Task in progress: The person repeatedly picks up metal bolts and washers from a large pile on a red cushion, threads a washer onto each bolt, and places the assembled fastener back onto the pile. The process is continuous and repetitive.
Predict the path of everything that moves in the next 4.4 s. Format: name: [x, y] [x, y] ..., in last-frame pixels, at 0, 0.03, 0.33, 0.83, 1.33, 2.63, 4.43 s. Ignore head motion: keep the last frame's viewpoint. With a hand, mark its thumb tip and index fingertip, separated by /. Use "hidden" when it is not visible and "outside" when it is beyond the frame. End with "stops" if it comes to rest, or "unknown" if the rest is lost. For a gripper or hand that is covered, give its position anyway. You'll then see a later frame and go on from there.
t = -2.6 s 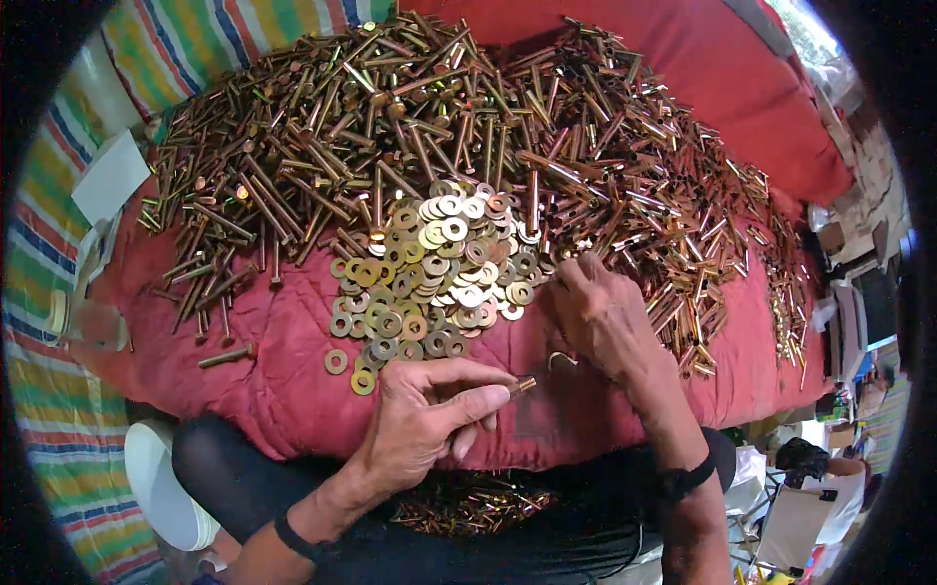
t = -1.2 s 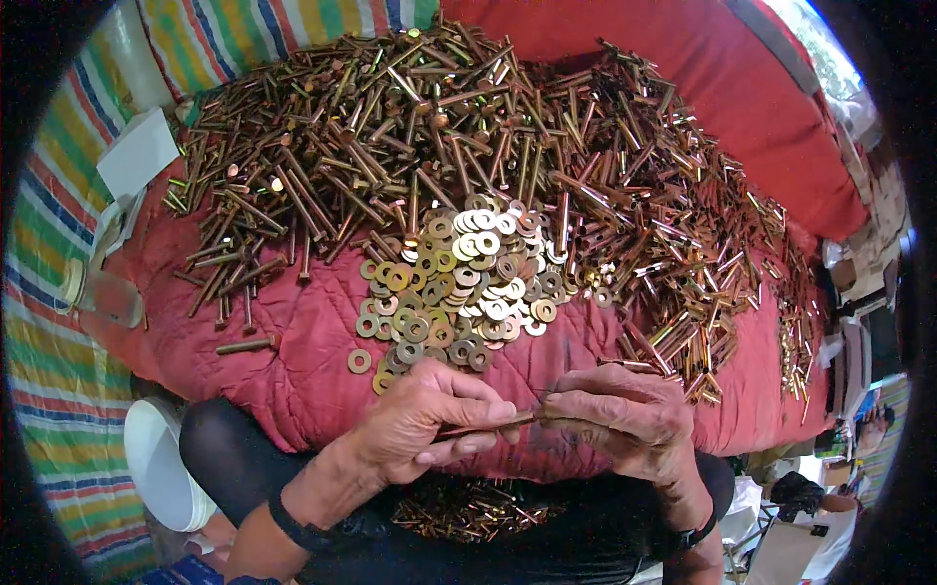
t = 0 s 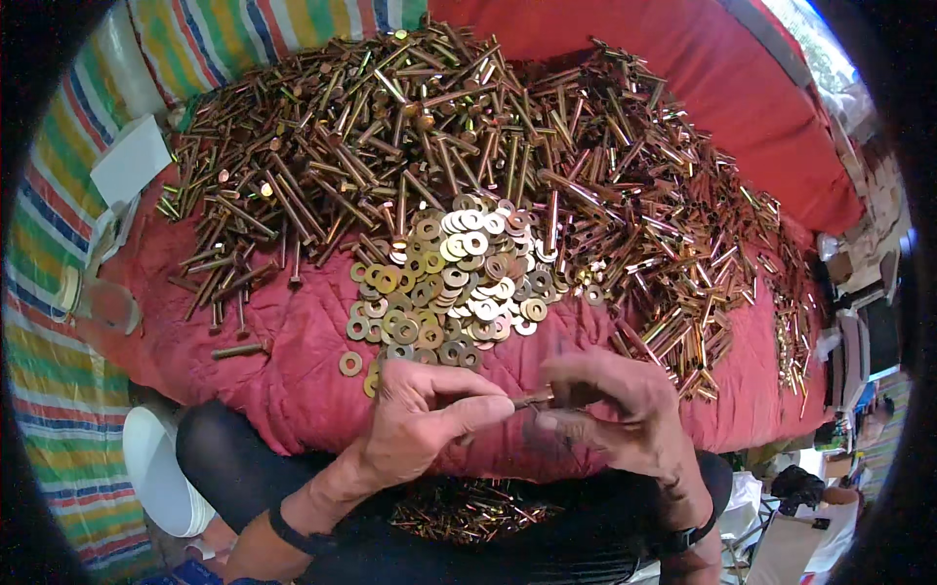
long brass bolt: hidden hidden hidden hidden hidden [379, 229] [520, 373]
brass sleeve tube: hidden hidden hidden hidden hidden [552, 304] [590, 335]
left hand: [504, 405]/[510, 404] [503, 408]/[509, 407] [504, 437]/[503, 442] [307, 275]/[320, 245] [322, 254]/[337, 226] [366, 240]/[362, 227] [498, 386]/[501, 376]
right hand: [548, 415]/[547, 384] [545, 419]/[544, 386] [532, 429]/[549, 416] [642, 301]/[636, 273] [633, 273]/[619, 246] [551, 315]/[558, 309] [642, 300]/[616, 281]

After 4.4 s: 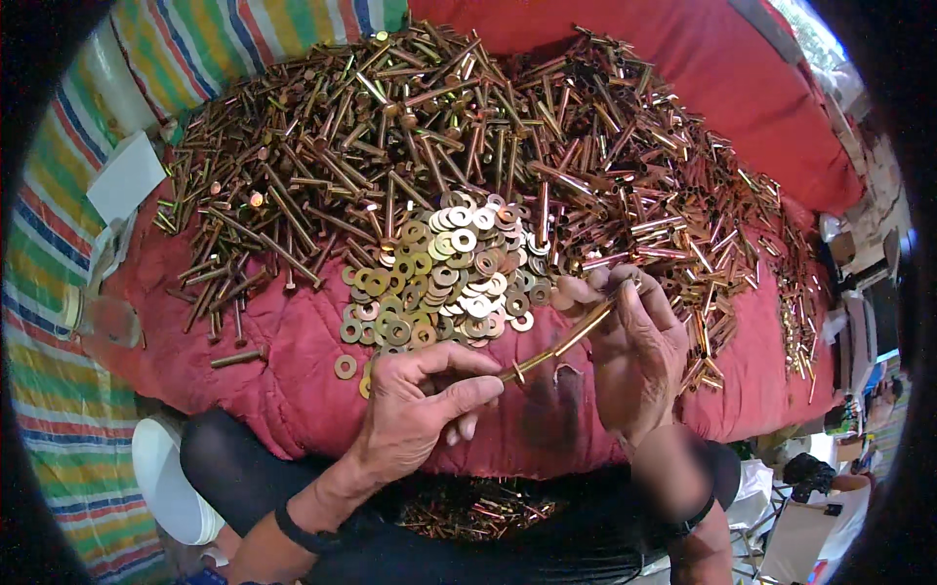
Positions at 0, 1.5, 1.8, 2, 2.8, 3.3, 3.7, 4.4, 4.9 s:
long brass bolt: [515, 370] [480, 381] [473, 374] [475, 371] [498, 387] [488, 400] [501, 402] [520, 410] [516, 401]
brass sleeve tube: [584, 328] [494, 377] [486, 371] [489, 366] [510, 382] [500, 396] [511, 399] [530, 408] [527, 400]
small brass nut: hidden hidden hidden hidden [533, 379] [543, 384] [550, 388] [555, 404] [549, 395]
left hand: [493, 384]/[497, 374] [478, 384]/[482, 381] [470, 376]/[470, 375] [469, 370]/[470, 374] [488, 388]/[491, 401] [505, 405]/[492, 393] [509, 410]/[495, 398] [508, 414]/[507, 408] [504, 408]/[509, 406]
right hand: [636, 290]/[609, 271] [567, 309]/[569, 284] [564, 315]/[564, 294] [569, 323]/[570, 305] [537, 404]/[530, 371] [545, 402]/[541, 373] [556, 367]/[563, 400] [543, 411]/[542, 370] [547, 409]/[550, 392]

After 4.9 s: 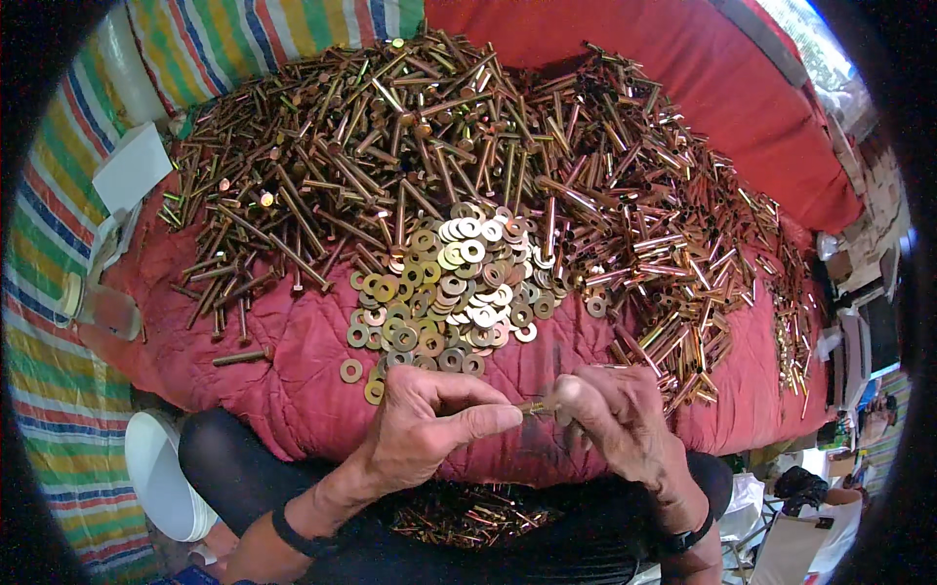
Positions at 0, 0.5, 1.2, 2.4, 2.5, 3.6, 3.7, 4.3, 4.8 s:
long brass bolt: hidden hidden hidden hidden [307, 285] [452, 348] [452, 347] [485, 365] [497, 371]
brass sleeve tube: hidden hidden hidden hidden hidden [591, 291] [588, 286] [551, 322] [534, 382]
left hand: [508, 416]/[511, 413] [501, 407]/[501, 415] [276, 306]/[280, 282] [326, 311]/[310, 303] [311, 313]/[294, 306] [417, 354]/[444, 352] [415, 352]/[442, 349] [470, 378]/[480, 370] [492, 398]/[499, 382]
right hand: [548, 418]/[551, 401] [536, 419]/[548, 391] [654, 277]/[657, 242] [600, 308]/[614, 304] [592, 308]/[610, 304] [584, 307]/[590, 292] [578, 308]/[583, 289] [542, 342]/[547, 332] [533, 398]/[527, 368]

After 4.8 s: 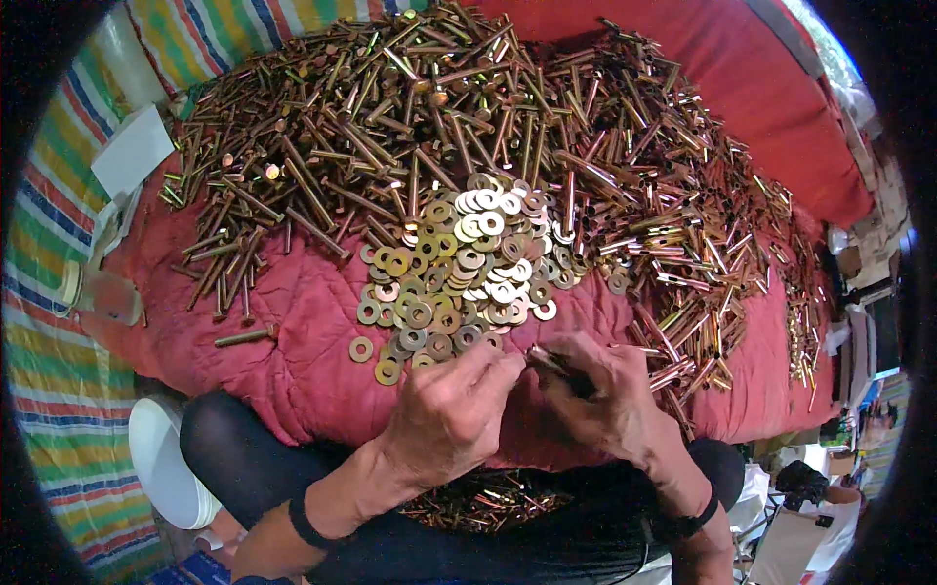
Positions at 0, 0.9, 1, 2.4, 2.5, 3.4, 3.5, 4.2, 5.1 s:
long brass bolt: [516, 350] [541, 361] [541, 360] [526, 384] [524, 382] [502, 409] [503, 409] [524, 385] [537, 395]
brass sleeve tube: [553, 363] [602, 313] [594, 317] [538, 382] [537, 378] [514, 407] [514, 406] [541, 382] [544, 393]
small brass nut: hidden hidden hidden hidden hidden [547, 396] [548, 396] [563, 377] [561, 389]
left hand: [510, 379]/[518, 362] [514, 377]/[520, 360] [513, 376]/[519, 359] [513, 387]/[520, 379] [512, 384]/[520, 376] [515, 385]/[515, 407] [516, 388]/[516, 407] [527, 395]/[519, 388] [525, 390]/[527, 394]
right hand: [551, 379]/[546, 348] [619, 297]/[589, 300] [610, 301]/[586, 301] [598, 284]/[610, 280] [599, 281]/[612, 282] [561, 413]/[557, 380] [560, 414]/[558, 380] [593, 354]/[581, 382] [557, 412]/[562, 372]

